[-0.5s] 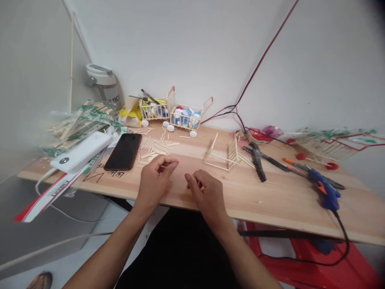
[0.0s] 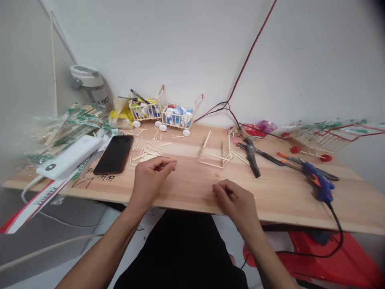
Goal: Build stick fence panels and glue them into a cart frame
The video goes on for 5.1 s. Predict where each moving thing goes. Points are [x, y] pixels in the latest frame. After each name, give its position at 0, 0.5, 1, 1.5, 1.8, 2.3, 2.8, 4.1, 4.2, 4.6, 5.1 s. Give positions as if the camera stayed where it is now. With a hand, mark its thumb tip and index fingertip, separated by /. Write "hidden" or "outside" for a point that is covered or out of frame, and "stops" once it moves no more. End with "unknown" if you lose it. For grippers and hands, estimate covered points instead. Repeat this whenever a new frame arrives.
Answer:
short wooden stick: [168, 165] [180, 165] [172, 142] [184, 130] [187, 130] [191, 129] [213, 146] [230, 158] stops
left hand: [176, 164]/[176, 165] [189, 164]/[186, 166] [173, 128]/[174, 139] [189, 125]/[187, 136] [181, 130]/[189, 127] [192, 131]/[198, 129] [214, 146]/[216, 145] [226, 157]/[222, 160] stops

